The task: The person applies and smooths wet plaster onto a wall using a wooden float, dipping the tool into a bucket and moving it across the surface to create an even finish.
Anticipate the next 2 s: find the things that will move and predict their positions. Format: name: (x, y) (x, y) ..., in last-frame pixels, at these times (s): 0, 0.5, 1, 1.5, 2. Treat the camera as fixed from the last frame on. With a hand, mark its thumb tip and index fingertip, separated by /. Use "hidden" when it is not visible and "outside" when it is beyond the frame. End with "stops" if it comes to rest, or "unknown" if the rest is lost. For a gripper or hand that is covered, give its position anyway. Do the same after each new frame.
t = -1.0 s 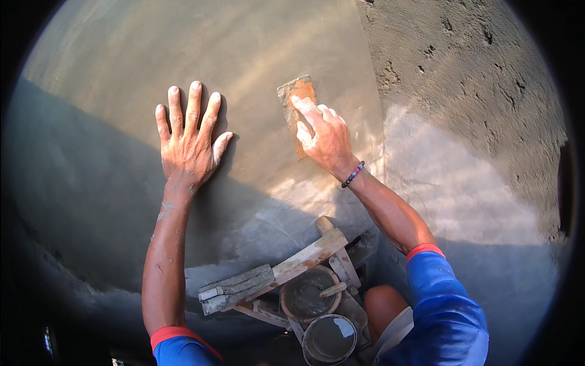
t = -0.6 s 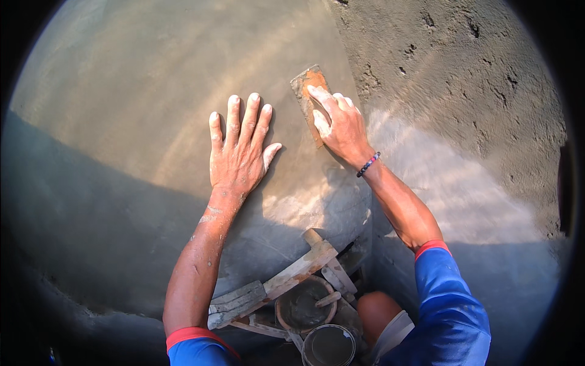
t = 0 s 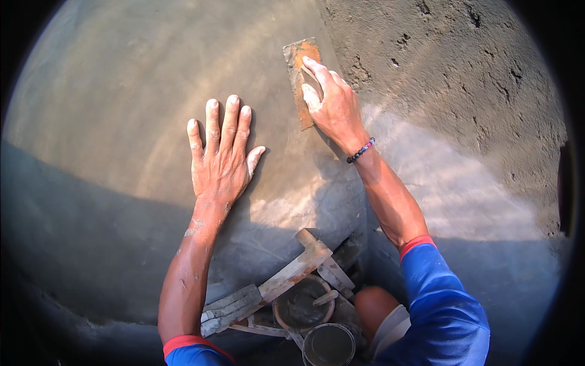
orange rectangular plastering trowel: (307, 82) (283, 75) (312, 129) (311, 167) (301, 80)
right hand: (307, 91)/(308, 65) (290, 90)/(289, 56) (313, 133)/(313, 106) (311, 175)/(309, 151) (305, 92)/(303, 66)

